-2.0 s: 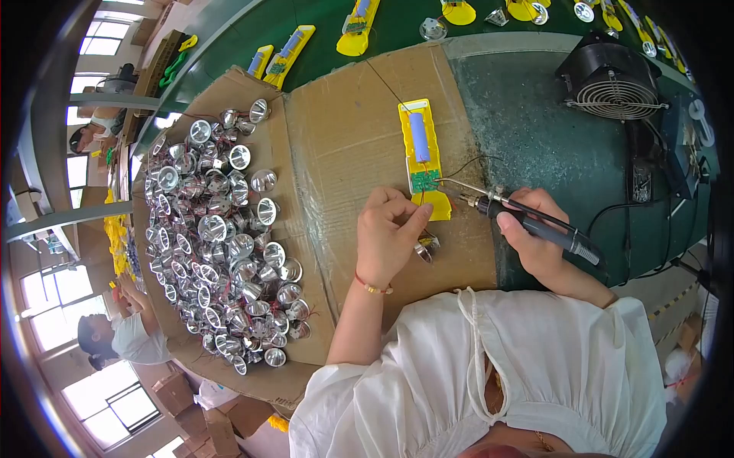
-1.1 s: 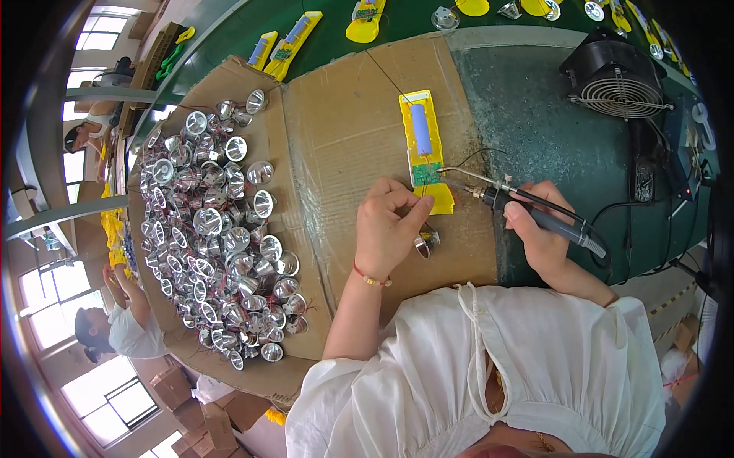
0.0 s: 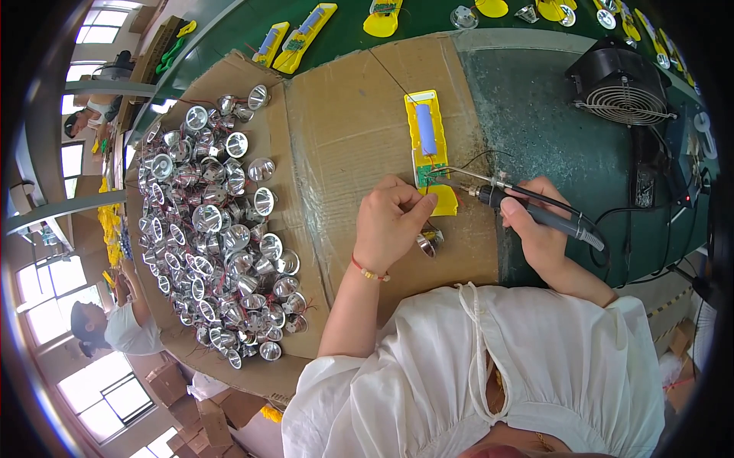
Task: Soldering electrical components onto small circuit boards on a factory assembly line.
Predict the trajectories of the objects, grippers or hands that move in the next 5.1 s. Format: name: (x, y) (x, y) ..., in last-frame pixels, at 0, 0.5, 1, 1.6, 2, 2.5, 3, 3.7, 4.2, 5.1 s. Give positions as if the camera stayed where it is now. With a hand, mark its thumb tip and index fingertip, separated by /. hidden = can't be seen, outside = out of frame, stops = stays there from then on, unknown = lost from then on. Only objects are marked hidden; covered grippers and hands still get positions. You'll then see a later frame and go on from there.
soldering iron: (537, 213) (535, 207) (551, 208) (574, 204) (564, 203) (563, 192) (567, 199) (569, 198) (566, 198) (540, 228)
yellow housing with battery and circuit board: (430, 151) (430, 151) (429, 153) (455, 79) outside outside outside outside outside hidden
yellow housing with battery and circuit board: (384, 14) (384, 14) (384, 14) (384, 14) outside (427, 142) (424, 147) (426, 164) stops
silver reflector cup with wires: (430, 240) (425, 239) (423, 243) (487, 151) (481, 8) stops
left hand: (429, 198)/(422, 203) (430, 195)/(420, 202) (430, 195)/(420, 204) (435, 125)/(430, 138) (413, 29)/(381, 19) (424, 177)/(381, 162) (414, 187)/(406, 193) (254, 159)/(250, 176) (337, 177)/(326, 166) (424, 206)/(419, 207)
right hand: (504, 200)/(513, 197) (502, 195)/(510, 195) (524, 195)/(530, 191) (551, 187)/(555, 187) (538, 185)/(545, 186) (545, 179)/(549, 180) (550, 185)/(552, 185) (552, 184)/(551, 184) (549, 183)/(550, 182) (508, 219)/(518, 213)

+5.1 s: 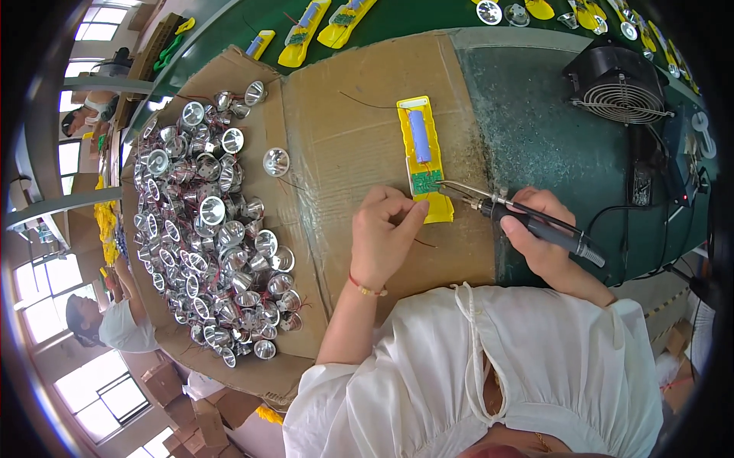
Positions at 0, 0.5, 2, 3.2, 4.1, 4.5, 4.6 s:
soldering iron: (537, 226) (534, 227) (546, 227) (552, 228) (535, 224) (531, 219) (531, 216)
left hand: (420, 204)/(414, 205) (421, 201)/(415, 206) (402, 208)/(397, 205) (418, 196)/(412, 199) (414, 205)/(408, 207) stops
right hand: (504, 217)/(514, 211) (501, 217)/(512, 213) (513, 216)/(521, 207) (520, 216)/(528, 207) (499, 212)/(507, 208) (495, 207)/(504, 204) (496, 205)/(504, 203)

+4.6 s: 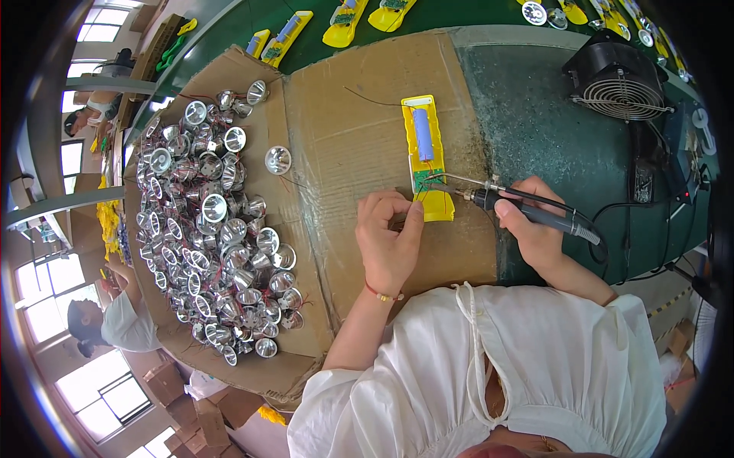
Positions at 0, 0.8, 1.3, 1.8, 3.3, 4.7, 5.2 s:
soldering iron: (533, 213) (565, 211) (567, 201) (576, 189) (531, 221) (538, 225) (559, 222)
yellow housing with battery and circuit board: (427, 157) (426, 156) (497, 6) stops
yellow housing with battery and circuit board: (391, 11) (391, 11) outside (431, 153) stops
silver reflector cup with wires: hidden (419, 243) outside stops
silver reflector cup with wires: (278, 160) (278, 160) (278, 160) hidden hidden (396, 205) (396, 202)
left hand: (417, 204)/(410, 207) (418, 204)/(406, 196) (429, 3)/outside (328, 123)/(317, 91) (409, 191)/(404, 194) stops
right hand: (498, 201)/(506, 199) (539, 199)/(547, 194) (546, 183)/(551, 185) (557, 173)/(559, 172) (494, 206)/(505, 204) (504, 209)/(514, 209) (530, 205)/(539, 201)

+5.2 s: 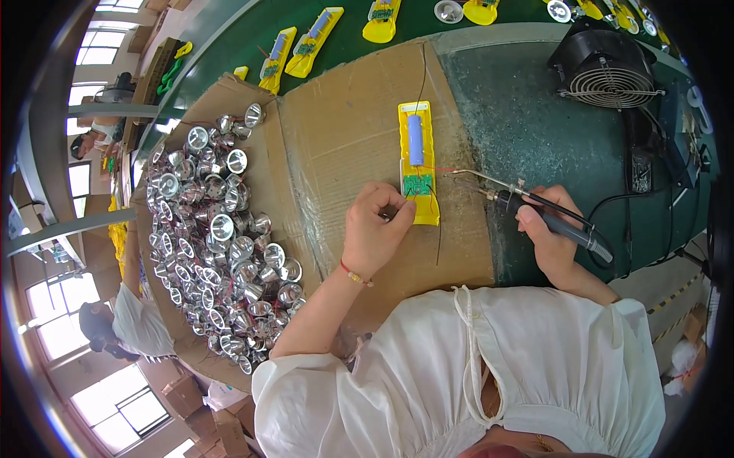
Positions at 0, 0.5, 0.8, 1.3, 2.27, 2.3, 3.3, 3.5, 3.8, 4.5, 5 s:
soldering iron: (550, 221) (559, 207) (555, 212) (570, 186) (573, 188) (575, 187) (564, 192) (565, 194) (571, 201) (526, 261) (509, 278)
yellow housing with battery and circuit board: (419, 163) (435, 43) (443, 5) stops
yellow housing with battery and circuit board: (382, 17) (382, 17) outside (411, 214) stops
silver reflector cup with wires: (388, 214) (428, 88) (430, 44) stops
silver reflector cup with wires: hidden hidden hidden hidden hidden hidden hidden hidden (362, 246) (413, 279) (414, 277)
pile of silver reflector cups: (214, 243) (214, 243) (214, 243) (214, 243) (217, 255) (218, 252) (233, 231) stops
left hand: (408, 203)/(403, 204) (419, 60)/(408, 68) (398, 33)/(372, 20) (386, 264)/(330, 261) (240, 228)/(225, 239) (241, 224)/(225, 233) (408, 241)/(390, 224) (358, 185)/(347, 165) (309, 173)/(308, 169) (412, 235)/(407, 234) (413, 230)/(407, 232)
right hand: (520, 206)/(529, 201) (530, 193)/(538, 194) (525, 201)/(534, 200) (545, 173)/(545, 174) (545, 171)/(546, 175) (545, 171)/(547, 175) (539, 177)/(541, 179) (542, 179)/(543, 182) (543, 186)/(544, 185) (494, 252)/(502, 245) (479, 265)/(487, 260)

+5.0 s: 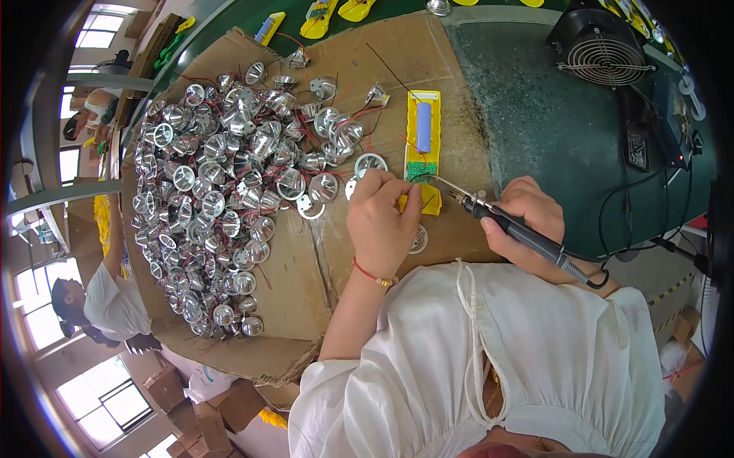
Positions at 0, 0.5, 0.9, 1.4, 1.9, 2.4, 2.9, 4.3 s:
soldering iron: (522, 231) (548, 219) (552, 219) (538, 217) (526, 205) (540, 204) (564, 202) (571, 186)
yellow housing with battery and circuit board: (422, 151) (422, 151) (422, 151) (422, 151) (422, 151) (422, 151) (435, 139) outside
silver reflector cup with wires: (416, 238) (417, 239) (412, 232) (405, 221) (409, 223) (409, 223) (417, 217) outside
left hand: (416, 187)/(410, 189) (410, 188)/(405, 191) (419, 210)/(417, 205) (397, 183)/(390, 183) (407, 185)/(403, 188) (405, 186)/(401, 190) (409, 184)/(400, 183) (356, 110)/(345, 110)
right hand: (489, 218)/(498, 211) (515, 208)/(524, 201) (520, 203)/(529, 198) (506, 207)/(515, 200) (490, 195)/(499, 192) (508, 193)/(515, 186) (535, 187)/(541, 182) (546, 167)/(551, 167)

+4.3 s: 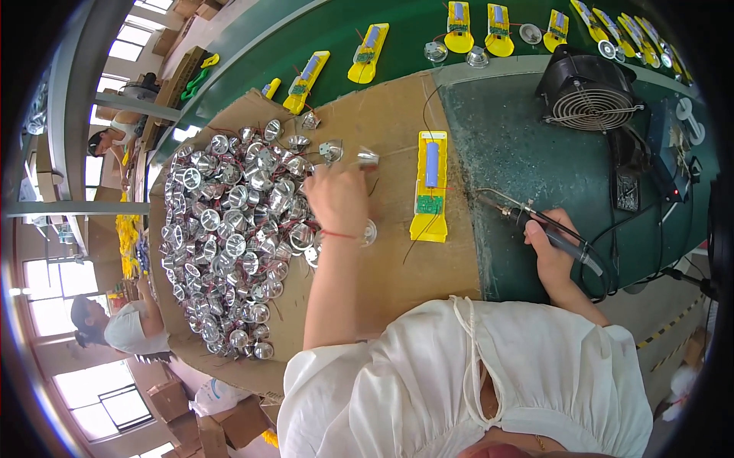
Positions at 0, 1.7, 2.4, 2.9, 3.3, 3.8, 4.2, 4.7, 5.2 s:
soldering iron: (554, 237) (524, 243) (527, 247) (527, 245) (527, 242) (521, 240) (530, 242) (561, 239) (551, 229)
yellow housing with battery and circuit board: (430, 187) (430, 187) (430, 187) (430, 187) (430, 187) (430, 187) (430, 187) (451, 152) (450, 25)
silver reflector cup with wires: (367, 157) hidden hidden hidden hidden hidden hidden (438, 225) (422, 44)
left hand: (361, 169)/(352, 169) (427, 216)/(420, 217) (430, 221)/(422, 220) (428, 220)/(423, 218) (421, 210)/(413, 216) (422, 209)/(415, 217) (419, 209)/(413, 217) (434, 181)/(426, 186) (400, 54)/(393, 59)
right hand: (530, 221)/(535, 219) (491, 231)/(501, 229) (497, 235)/(506, 234) unknown

